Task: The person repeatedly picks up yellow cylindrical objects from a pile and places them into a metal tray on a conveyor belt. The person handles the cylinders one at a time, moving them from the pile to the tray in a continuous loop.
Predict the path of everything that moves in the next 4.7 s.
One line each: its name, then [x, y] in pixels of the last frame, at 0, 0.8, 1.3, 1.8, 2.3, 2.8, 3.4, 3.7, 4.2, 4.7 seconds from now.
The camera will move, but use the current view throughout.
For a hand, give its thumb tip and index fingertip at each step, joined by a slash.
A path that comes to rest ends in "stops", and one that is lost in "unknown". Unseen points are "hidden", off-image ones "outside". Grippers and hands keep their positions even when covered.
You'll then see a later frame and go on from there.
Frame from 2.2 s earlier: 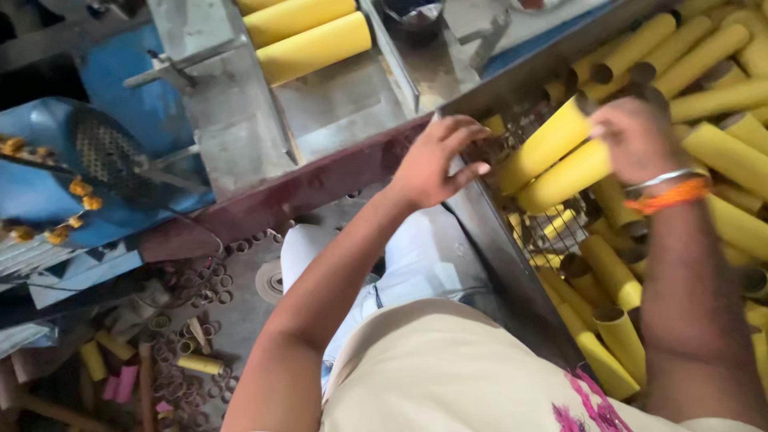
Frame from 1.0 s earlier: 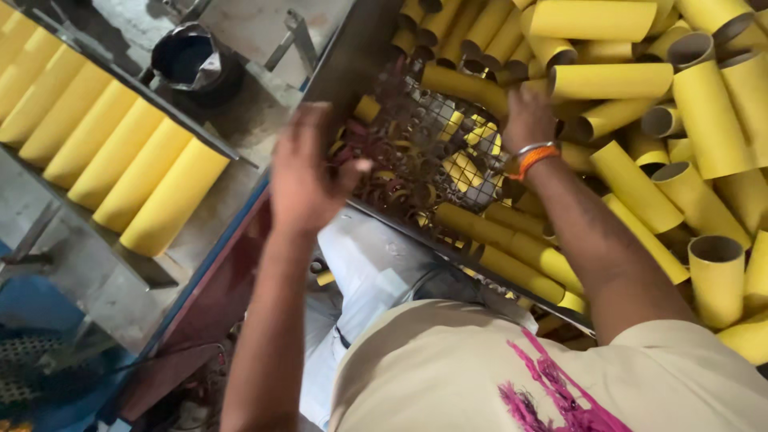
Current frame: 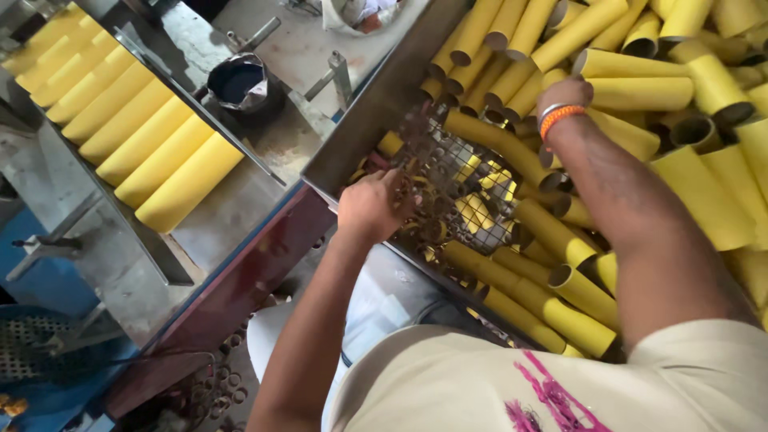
pair of yellow cardboard tubes: [612, 110] [254, 159] [216, 178] [180, 157] stops
pair of yellow cardboard tubes: hidden hidden hidden [493, 138] [514, 150] [500, 156] [269, 150] [211, 186] [186, 162] [186, 162]
left hand: [416, 198]/[402, 177] [254, 199]/[151, 148] [248, 223]/[181, 169] [434, 194]/[416, 147] [426, 188]/[412, 163] [420, 186]/[412, 159] [287, 203]/[205, 166] [260, 215]/[187, 165] [323, 177]/[282, 128] [416, 180]/[401, 158]
right hand: [536, 108]/[535, 99] [284, 129]/[269, 121] [405, 133]/[400, 120] [494, 164]/[507, 145] [538, 157]/[550, 151] [529, 156]/[527, 148] [325, 103]/[318, 75] [240, 157]/[239, 154] [460, 195]/[451, 180] [466, 133]/[493, 110]

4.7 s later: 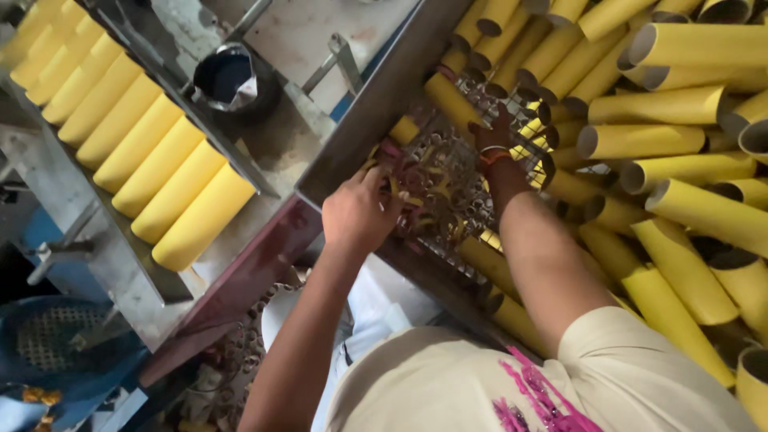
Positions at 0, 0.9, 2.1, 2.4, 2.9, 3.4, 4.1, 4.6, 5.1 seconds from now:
pair of yellow cardboard tubes: [456, 108] [591, 179] [216, 209] [213, 221] [163, 201] stops
pair of yellow cardboard tubes: hidden hidden [621, 236] [621, 236] [621, 236] [624, 247] [275, 183] [208, 244] [217, 221]
left hand: [402, 195]/[385, 170] [387, 196]/[375, 182] [262, 232]/[186, 194] [274, 220]/[202, 180] [438, 235]/[419, 186] [431, 223]/[416, 185] [258, 284]/[227, 279] [252, 278]/[141, 241] [256, 250]/[190, 200]
right hand: [471, 119]/[502, 91] [548, 158]/[547, 154] [234, 164]/[224, 156] [458, 164]/[451, 153] [613, 158]/[640, 132] [618, 195]/[631, 167] [351, 95]/[352, 52] [253, 171]/[236, 145] [409, 156]/[408, 147]

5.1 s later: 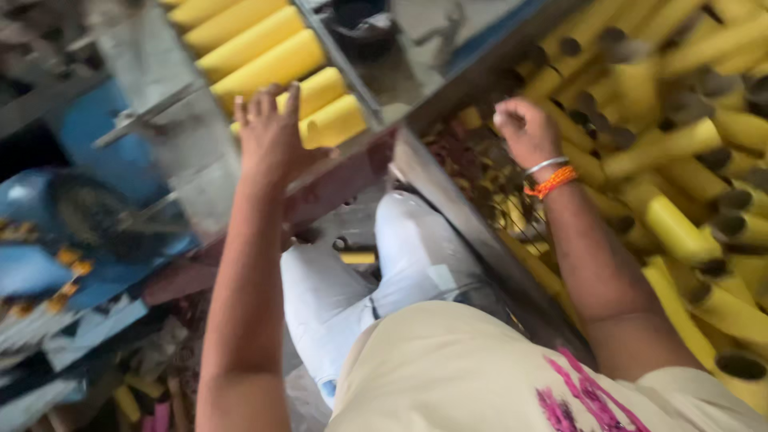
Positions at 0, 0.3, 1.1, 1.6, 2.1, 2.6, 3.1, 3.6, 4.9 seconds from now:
pair of yellow cardboard tubes: [314, 110] [268, 72] stops
pair of yellow cardboard tubes: hidden [556, 177] [582, 174] [573, 107] [407, 65] [314, 109] [308, 113] [264, 64] [264, 64]
pair of yellow cardboard tubes: hidden hidden hidden hidden hidden hidden hidden [658, 177] [569, 94]
left hand: [334, 154]/[298, 80] [473, 161]/[472, 97] [493, 152]/[485, 135] [471, 153]/[466, 118] [285, 156]/[250, 137] [341, 163]/[286, 68] [329, 161]/[277, 82] [492, 172]/[490, 128] [476, 172]/[450, 113]
right hand: [497, 120]/[498, 112] [525, 205]/[537, 189] [525, 174]/[530, 170] [612, 115]/[638, 103] [462, 28]/[466, 38] [338, 63]/[356, 75] [548, 102]/[548, 112] [579, 162]/[597, 160] [633, 92]/[667, 64]

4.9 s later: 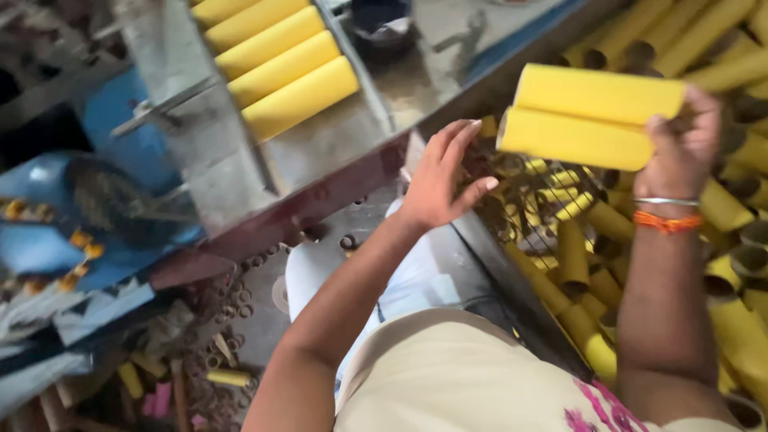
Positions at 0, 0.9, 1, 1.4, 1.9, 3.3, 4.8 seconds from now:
pair of yellow cardboard tubes: [588, 116] [330, 112] [331, 109] outside stops
pair of yellow cardboard tubes: hidden hidden hidden hidden [639, 236] [347, 127] [289, 48]
left hand: [492, 183]/[472, 123] [343, 163]/[300, 88] [352, 157]/[307, 80] [499, 202]/[509, 161] [504, 203]/[505, 167] [328, 163]/[271, 110] [502, 192]/[490, 167]
right hand: [651, 119]/[687, 94] [458, 107]/[458, 92] [508, 144]/[512, 131] [533, 238]/[541, 227] [638, 261]/[666, 242] [409, 88]/[388, 75] [532, 149]/[540, 125]

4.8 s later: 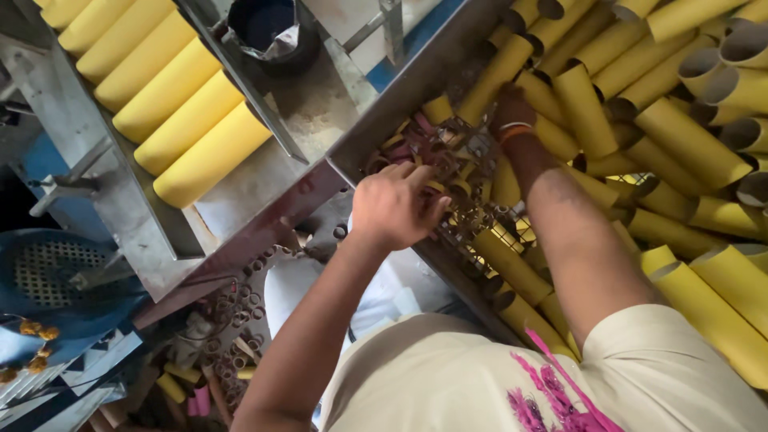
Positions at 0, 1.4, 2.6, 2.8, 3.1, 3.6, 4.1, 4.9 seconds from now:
pair of yellow cardboard tubes: [540, 114] [263, 141] [192, 141] stops
pair of yellow cardboard tubes: hidden hidden [496, 80] [496, 80] [506, 91] [462, 166] [294, 188] [248, 169]
left hand: [447, 201]/[429, 175] [289, 208]/[192, 142] [449, 200]/[437, 142] [447, 198]/[433, 152] [448, 197]/[435, 161] [454, 212]/[407, 130] [373, 218]/[272, 151] [295, 201]/[225, 133]
right hand: [497, 114]/[500, 86] [279, 105]/[264, 83] [515, 165]/[506, 132] [485, 139]/[470, 120] [457, 101]/[471, 103] [530, 113]/[543, 96] [376, 108]/[371, 99] [481, 90]/[492, 81]

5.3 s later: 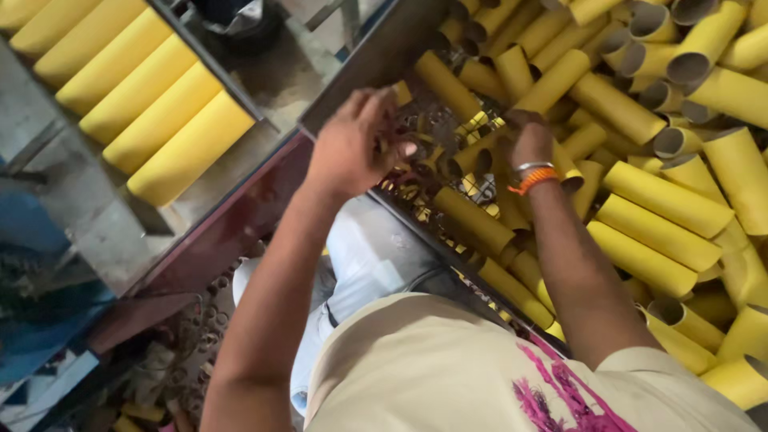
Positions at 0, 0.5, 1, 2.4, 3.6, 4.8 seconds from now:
pair of yellow cardboard tubes: [534, 82] [503, 89] [487, 83] [220, 139] [156, 126] [156, 126]
pair of yellow cardboard tubes: hidden hidden [438, 102] hidden [454, 99] [276, 105]
left hand: [411, 148]/[391, 91] [404, 156]/[391, 127] outside [247, 185]/[174, 124] [407, 148]/[398, 145] [245, 196]/[180, 174]
right hand: [498, 135]/[509, 115] [481, 157]/[485, 149] [490, 121]/[490, 121] [318, 84]/[302, 73] [494, 103]/[496, 107] [310, 59]/[297, 32]

